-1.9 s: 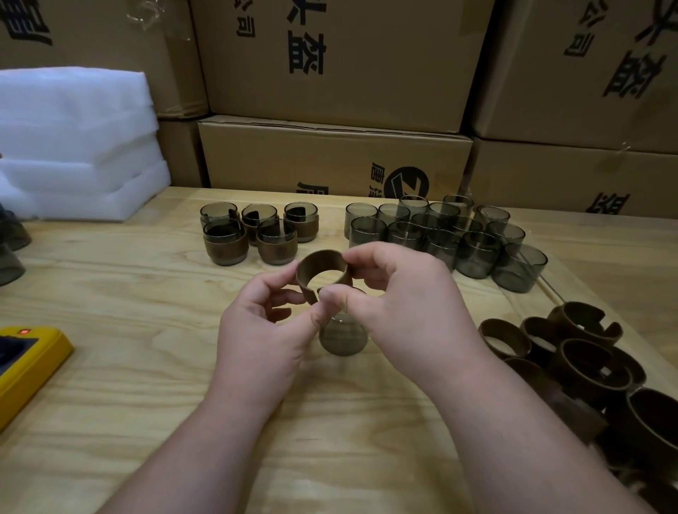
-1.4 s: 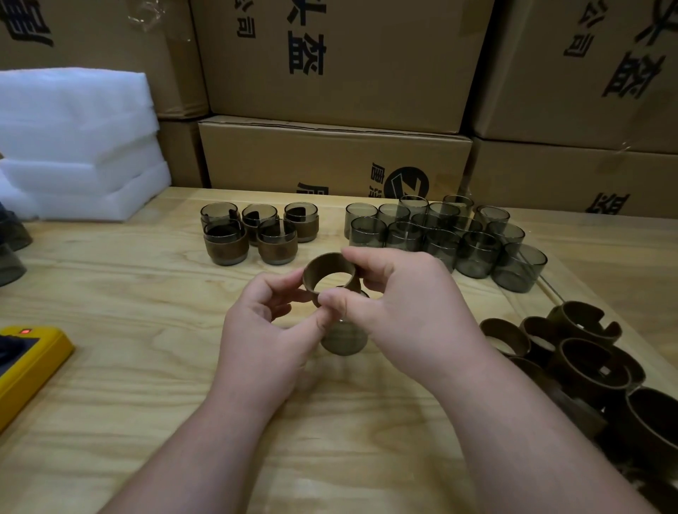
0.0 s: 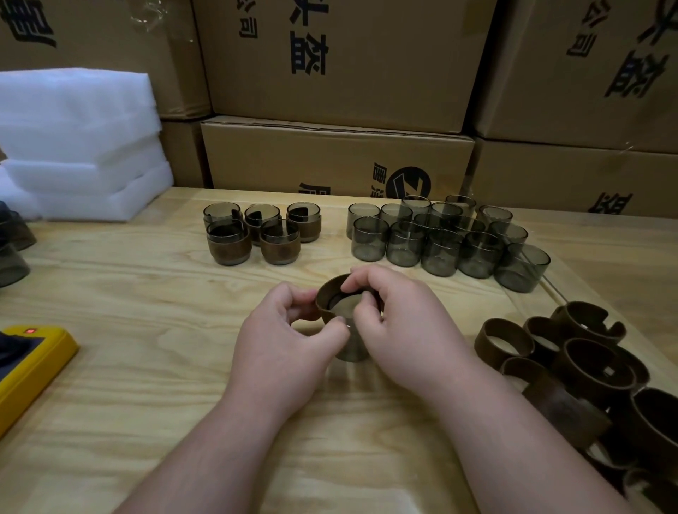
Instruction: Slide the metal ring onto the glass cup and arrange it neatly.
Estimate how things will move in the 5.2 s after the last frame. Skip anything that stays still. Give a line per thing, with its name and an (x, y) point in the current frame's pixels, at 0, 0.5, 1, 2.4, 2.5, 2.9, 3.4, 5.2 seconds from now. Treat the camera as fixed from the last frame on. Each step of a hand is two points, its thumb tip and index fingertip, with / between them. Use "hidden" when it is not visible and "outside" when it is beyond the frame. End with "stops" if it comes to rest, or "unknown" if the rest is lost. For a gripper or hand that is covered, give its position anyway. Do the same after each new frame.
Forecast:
smoky glass cup: (349, 330) (349, 330) (349, 330) (339, 327) (338, 325) (343, 299) (336, 288) (306, 244)
brown split ring: (346, 298) (345, 302) (343, 307) (338, 330) (339, 329) (343, 288) (337, 298) (306, 250)
left hand: (345, 325)/(327, 302) (344, 324)/(332, 298) (314, 292)/(317, 317) (308, 316)/(328, 330) (311, 316)/(332, 330) (326, 294)/(322, 267) (323, 316)/(327, 268) unknown
right hand: (361, 297)/(339, 290) (364, 309)/(345, 299) (370, 289)/(351, 272) (367, 298)/(344, 300) (369, 297)/(344, 300) (361, 287)/(362, 274) (332, 315)/(353, 261) unknown

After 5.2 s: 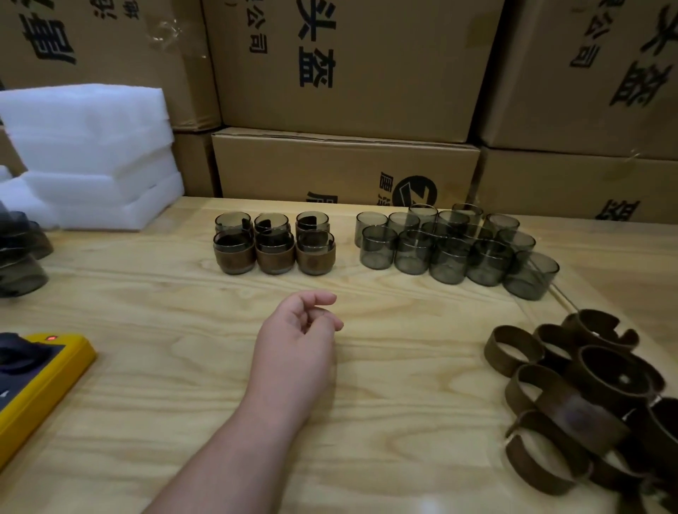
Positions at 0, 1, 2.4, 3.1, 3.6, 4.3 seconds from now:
smoky glass cup: (531, 276) (531, 276) (374, 326) (365, 312) (390, 329) (386, 329)

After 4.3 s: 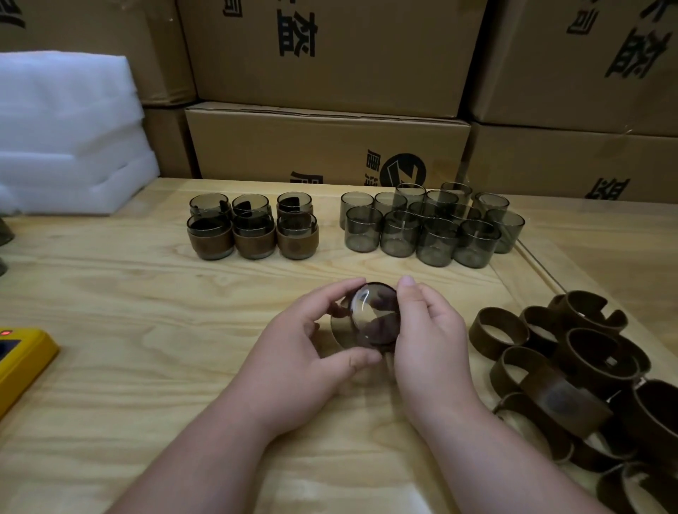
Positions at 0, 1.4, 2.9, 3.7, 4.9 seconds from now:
smoky glass cup: (367, 317) (360, 307) (371, 331) (340, 297) (356, 318)
left hand: (373, 360)/(368, 284) (371, 357)/(360, 284) (386, 382)/(401, 301) (360, 338)/(333, 281) (344, 350)/(365, 286)
right hand: (404, 278)/(377, 305) (389, 281)/(374, 298) (404, 266)/(383, 304) (336, 316)/(362, 255) (328, 315)/(363, 294)

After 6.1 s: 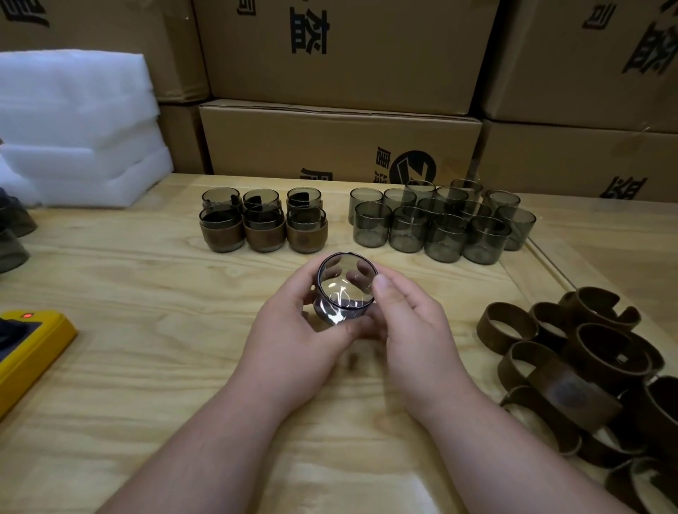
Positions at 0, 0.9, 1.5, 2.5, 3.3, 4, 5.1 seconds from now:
smoky glass cup: (344, 289) (372, 327) (334, 304) (338, 303) (330, 299) (354, 316) (354, 316)
brown split ring: (506, 327) (506, 327) (506, 327) hidden (404, 294) (360, 282) (385, 261)
left hand: (371, 325)/(357, 260) (382, 363)/(393, 279) (347, 286)/(351, 259) (359, 316)/(325, 247) (340, 302)/(320, 250) (343, 303)/(337, 260) (305, 277)/(334, 261)
right hand: (375, 279)/(349, 263) (408, 255)/(381, 296) (380, 303)/(400, 274) (389, 291)/(389, 288) (401, 300)/(397, 293) (383, 280)/(390, 264) (379, 273)/(391, 260)

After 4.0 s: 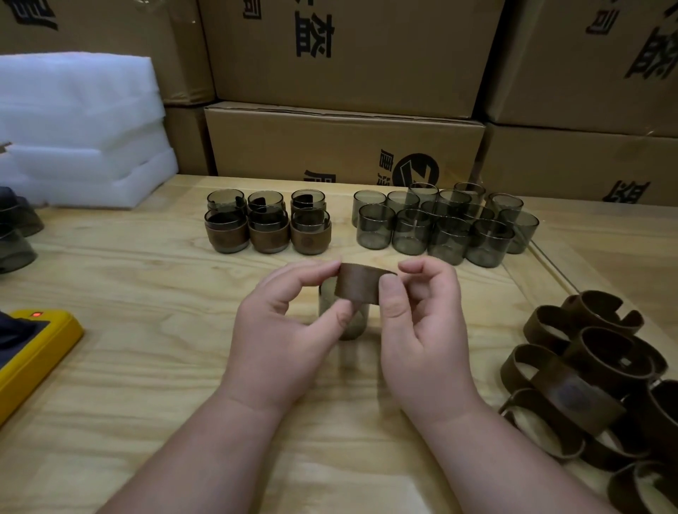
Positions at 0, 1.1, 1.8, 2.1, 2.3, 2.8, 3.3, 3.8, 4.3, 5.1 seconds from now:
brown split ring: (366, 284) (390, 263) (356, 271) (361, 277) (360, 277) (358, 278) (359, 290) (363, 296) (356, 298) (352, 303)
left hand: (348, 305)/(342, 262) (310, 278)/(338, 263) (353, 295)/(335, 252) (366, 311)/(341, 263) (362, 312)/(340, 260) (364, 314)/(340, 255) (347, 317)/(344, 266) (354, 316)/(349, 268) (320, 284)/(338, 279) (318, 287)/(342, 279)
right hand: (388, 282)/(395, 266) (383, 275)/(396, 262) (357, 295)/(373, 258) (374, 287)/(378, 261) (372, 292)/(379, 259) (365, 298)/(379, 260) (372, 306)/(375, 267) (381, 303)/(366, 289) (389, 283)/(381, 291) (384, 288)/(375, 301)

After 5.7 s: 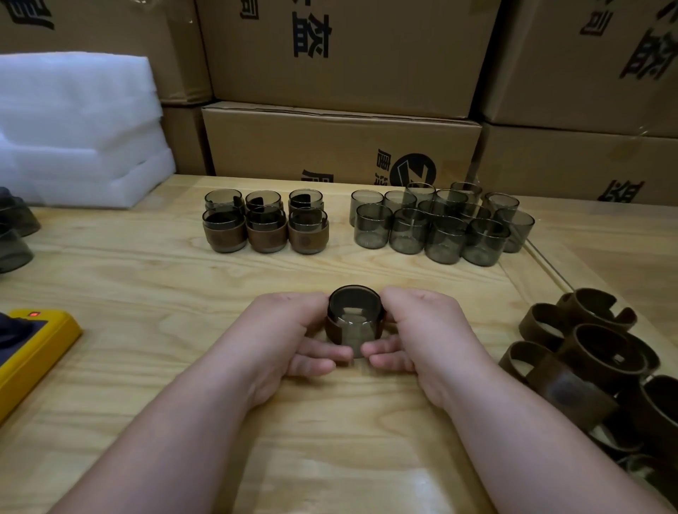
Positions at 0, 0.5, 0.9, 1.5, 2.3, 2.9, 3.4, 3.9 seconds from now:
smoky glass cup: (355, 320) (358, 311) (348, 288) (322, 291) (265, 251) stops
brown split ring: (355, 321) (358, 314) (349, 281) (323, 298) (265, 259) stops
smoky glass cup: (445, 241) (445, 241) (445, 241) (445, 241) (445, 241) (445, 241) (445, 241) (428, 258)
left hand: (332, 306)/(354, 307) (325, 302)/(349, 291) (334, 296)/(327, 253) (342, 302)/(319, 251) (273, 282)/(283, 275) (297, 295)/(307, 293) (298, 295)/(308, 293) (322, 304)/(331, 291)
right hand: (375, 297)/(365, 299) (383, 291)/(365, 293) (344, 308)/(365, 265) (332, 321)/(346, 267) (330, 334)/(324, 321) (366, 298)/(367, 313) (419, 247)/(458, 219) (406, 267)/(419, 252)

